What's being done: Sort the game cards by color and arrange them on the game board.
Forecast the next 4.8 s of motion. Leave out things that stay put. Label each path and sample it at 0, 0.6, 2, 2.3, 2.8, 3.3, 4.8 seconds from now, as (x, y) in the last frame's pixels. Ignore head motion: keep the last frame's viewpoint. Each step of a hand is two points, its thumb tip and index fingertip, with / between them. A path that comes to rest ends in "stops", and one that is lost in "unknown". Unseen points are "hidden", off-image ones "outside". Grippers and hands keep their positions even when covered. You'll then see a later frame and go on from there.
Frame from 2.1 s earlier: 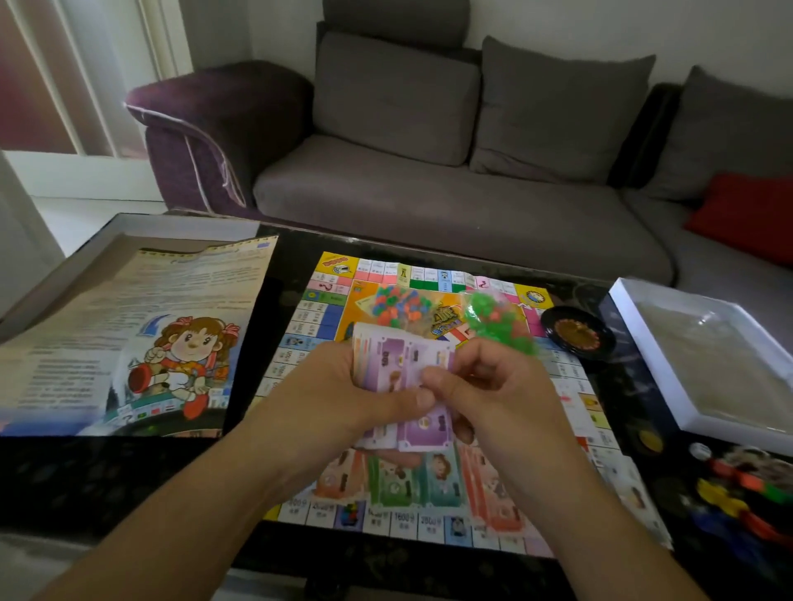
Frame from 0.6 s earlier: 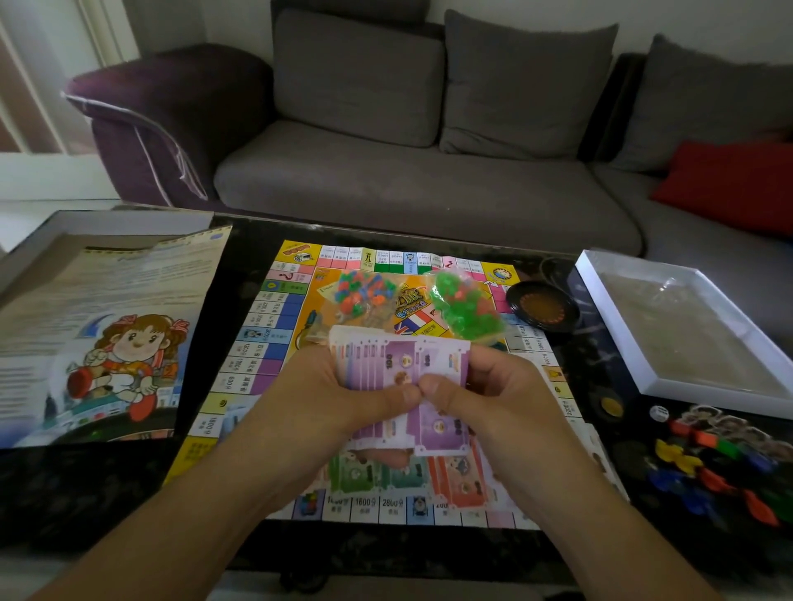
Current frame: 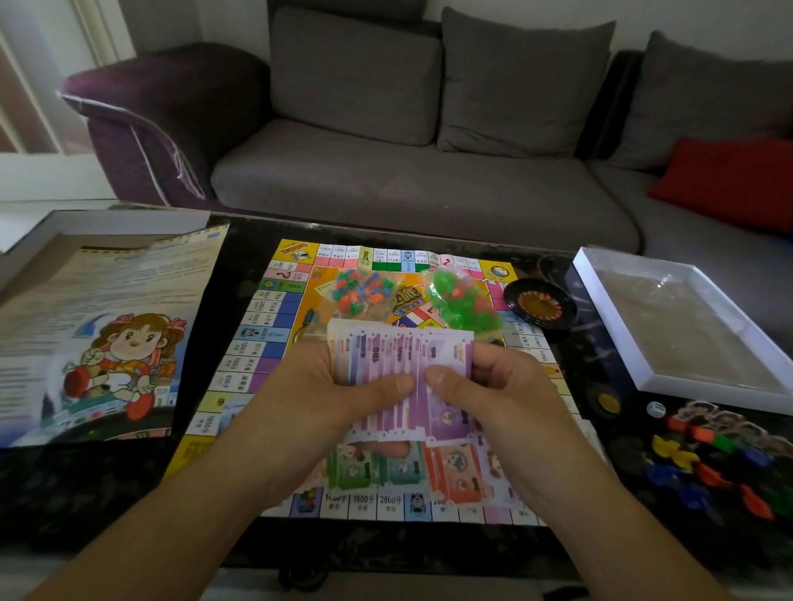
stack of mixed-color game money: (372, 378) (360, 380) (363, 365) (386, 379) (397, 397) (396, 398) (412, 403)
bunch of purple game bills: (428, 385) (434, 384) (505, 456) (497, 458) (520, 472) stops
bunch of indigo game bills: hidden (373, 365) (378, 364) (401, 379) (435, 403) (525, 372) hidden
bunch of gray game bills: hidden hidden hidden hidden hidden (424, 408) (481, 417)
left hand: (407, 384)/(419, 370) (402, 381)/(416, 375) (384, 370)/(396, 341) (402, 392)/(418, 357) (435, 416)/(448, 394) (434, 389)/(447, 392) (439, 411)/(453, 392)
right hand: (434, 371)/(420, 362) (439, 371)/(423, 363) (508, 447)/(524, 449) (508, 449)/(524, 456) (441, 389)/(450, 401) (521, 368)/(523, 376) (463, 397)/(481, 412)

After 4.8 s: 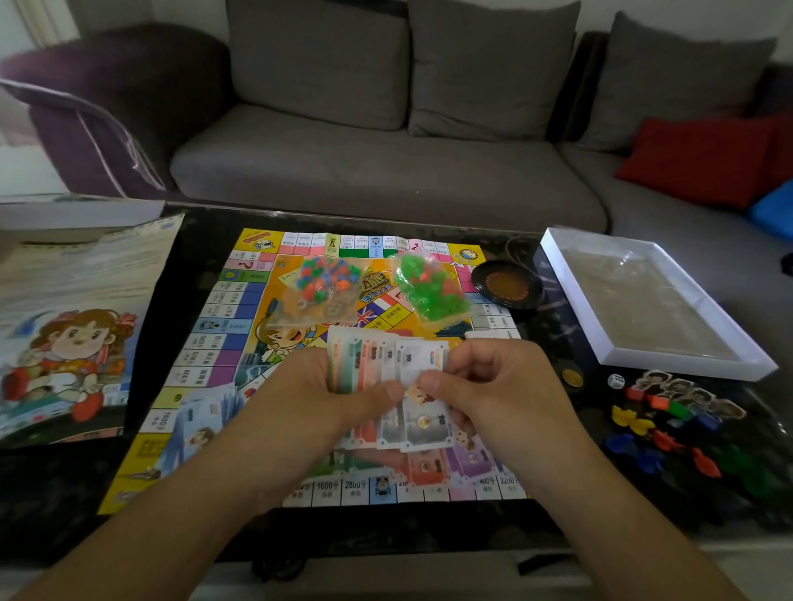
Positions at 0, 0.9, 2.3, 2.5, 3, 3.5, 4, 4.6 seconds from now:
stack of mixed-color game money: (368, 385) (368, 384) (383, 393) (383, 392) (324, 359) (360, 377) (367, 376) (357, 372)
bunch of gray game bills: (421, 393) (510, 358) (553, 435) stops
bunch of red game bills: hidden (382, 391) (397, 395) (411, 399) (432, 408) (416, 456) stops
bunch of teal game bills: hidden hidden hidden hidden (335, 362) (382, 385) (406, 379) (421, 377)
left hand: (395, 392)/(410, 372) (394, 380)/(408, 385) (402, 403)/(411, 391) (408, 418)/(423, 397) (348, 361)/(349, 341) (396, 387)/(400, 367) (400, 392)/(413, 371) (391, 380)/(404, 365)
right hand: (419, 377)/(437, 391) (513, 347)/(536, 366) (491, 370)/(492, 384) (414, 382)/(409, 386) (431, 395)/(458, 420) (413, 356)/(410, 390) (421, 364)/(425, 381) (427, 369)/(412, 358)

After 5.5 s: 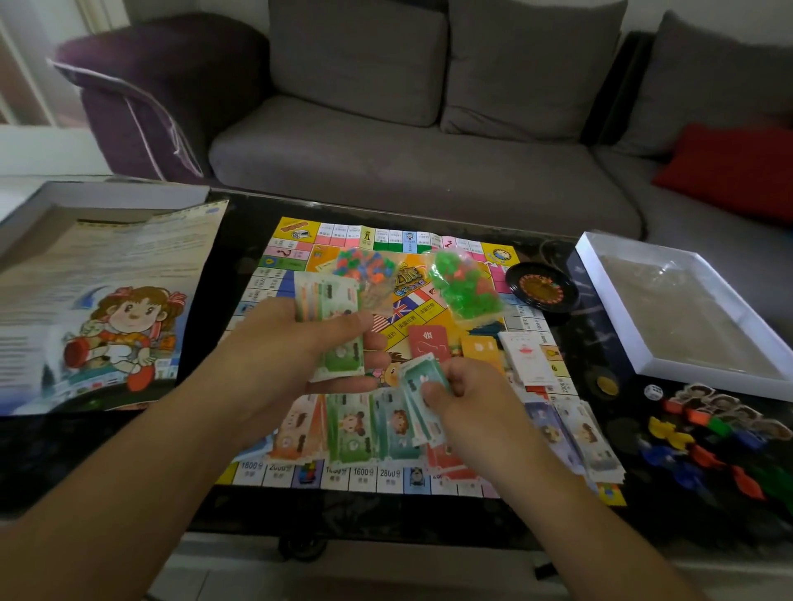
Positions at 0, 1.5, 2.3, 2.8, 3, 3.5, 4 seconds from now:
stack of mixed-color game money: (330, 325) (336, 326) (303, 311) (321, 326) (332, 339) (270, 305) (331, 337)
bunch of teal game bills: (425, 398) (400, 424) (393, 433) stops
green game bill: (339, 326) (344, 326) (396, 390) (347, 434) stops
orange game bill: hidden hidden (317, 312) (343, 330) (367, 352) (297, 419) (300, 442)
bunch of gray game bills: hidden hidden hidden (314, 312) (338, 326) (284, 309) (353, 347)
left hand: (370, 319)/(377, 322) (356, 327)/(373, 317) (327, 310)/(339, 298) (358, 335)/(362, 326) (378, 352)/(385, 347) (291, 305)/(302, 299) (358, 344)/(371, 340)
right hand: (427, 379)/(423, 397) (417, 387)/(445, 424) (399, 373)/(417, 391) (389, 327)/(390, 350) (389, 340)/(402, 366) (305, 398)/(341, 430) (361, 326)/(354, 335)

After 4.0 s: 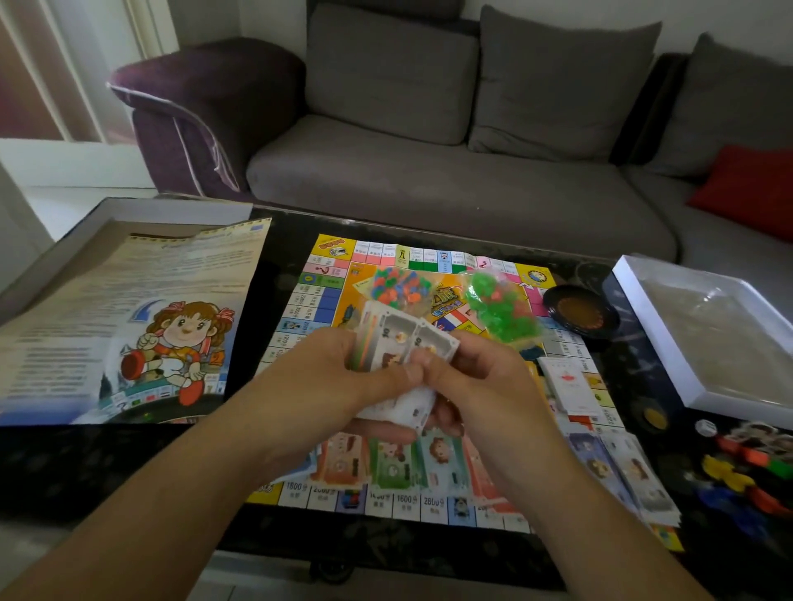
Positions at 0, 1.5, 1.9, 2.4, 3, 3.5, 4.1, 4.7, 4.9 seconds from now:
stack of mixed-color game money: (390, 362) (411, 368) (411, 367) (407, 359) (415, 360) (402, 363) (453, 396) (476, 407) (487, 413)
bunch of gray game bills: (413, 373) (458, 380) (460, 379) (478, 370) (483, 367) (468, 381) (639, 403) (658, 483) (658, 483)
bunch of orange game bills: hidden hidden hidden (417, 360) (426, 361) (413, 357) (466, 399) (492, 411) (510, 418)
left hand: (421, 371)/(431, 367) (437, 368)/(446, 363) (437, 370)/(444, 359) (435, 355)/(454, 350) (445, 355)/(466, 353) (429, 357)/(445, 359) (470, 397)/(485, 388) (490, 409)/(511, 404) (507, 421)/(521, 420)
right hand: (420, 353)/(411, 361) (453, 360)/(446, 354) (459, 360)/(452, 353) (473, 354)/(459, 345) (479, 361)/(456, 350) (463, 360)/(453, 358) (629, 386)/(623, 392) (624, 414)/(629, 417) (536, 387)/(536, 410)

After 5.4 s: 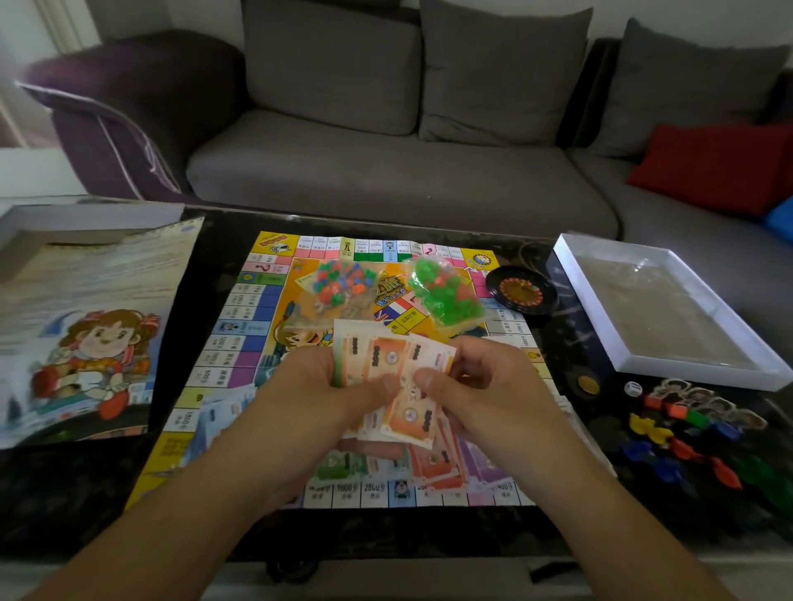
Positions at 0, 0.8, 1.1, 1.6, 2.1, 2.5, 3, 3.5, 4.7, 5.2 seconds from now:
stack of mixed-color game money: (369, 382) (353, 379) (357, 376) (324, 355) (244, 329) (294, 351) (342, 354) (350, 358) (323, 354) (331, 351)
bunch of orange game bills: (410, 388) (411, 390) (414, 387) (385, 376) (266, 438) (276, 461) stops
bunch of green game bills: hidden (345, 360) (360, 372) (330, 354) (254, 330) (319, 354) (379, 359) (381, 361) (387, 363) (398, 358)
bunch of red game bills: hidden hidden hidden hidden hidden hidden hidden hidden (323, 337) (340, 354)
left hand: (395, 382)/(408, 374) (397, 377)/(404, 369) (394, 370)/(409, 369) (362, 362)/(369, 352) (257, 322)/(276, 316) (325, 350)/(341, 344) (356, 356)/(381, 354) (358, 347)/(389, 359) (356, 341)/(371, 349) (355, 344)/(367, 352)
right hand: (421, 373)/(420, 376) (421, 370)/(416, 362) (425, 372)/(417, 366) (405, 366)/(403, 376) (285, 418)/(310, 424) (327, 332)/(328, 357) (388, 342)/(403, 366) (393, 342)/(411, 369) (400, 347)/(393, 355) (412, 343)/(413, 364)

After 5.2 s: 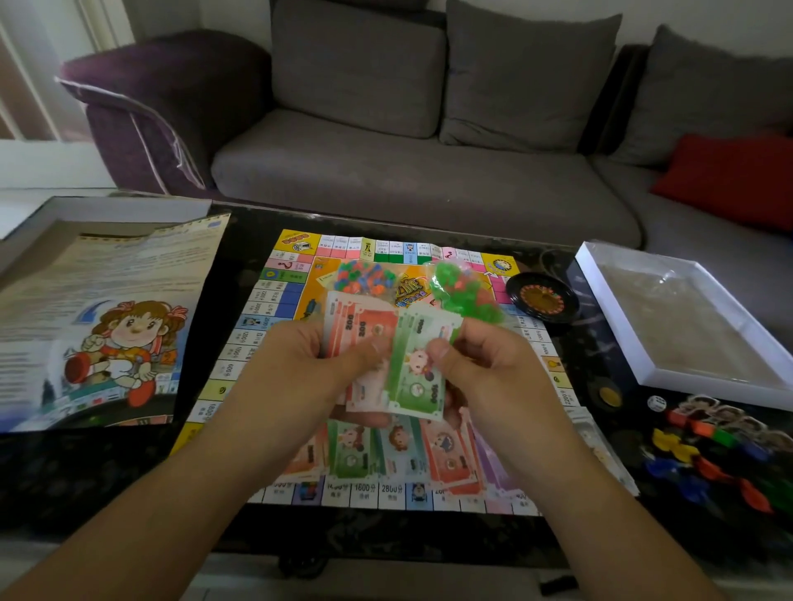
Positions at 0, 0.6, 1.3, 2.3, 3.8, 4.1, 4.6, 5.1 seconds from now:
stack of mixed-color game money: (358, 351) (336, 338) (366, 358) (346, 344) (446, 401) (481, 399) (505, 424) (507, 401)
bunch of green game bills: (420, 361) (346, 442) (367, 443) stops
bunch of red game bills: (368, 354) (347, 339) (399, 366) (431, 353) (463, 482) stops
left hand: (383, 346)/(393, 354) (344, 334)/(354, 335) (380, 355)/(400, 362) (375, 351)/(382, 352) (455, 392)/(468, 394) (490, 389)/(504, 389) (508, 424)/(530, 415) (510, 386)/(547, 383)
right hand: (437, 347)/(437, 367) (358, 405)/(365, 404) (418, 349)/(415, 358) (441, 347)/(431, 335) (461, 377)/(462, 384) (492, 368)/(491, 387) (481, 487)/(502, 340) (496, 434)/(533, 394)

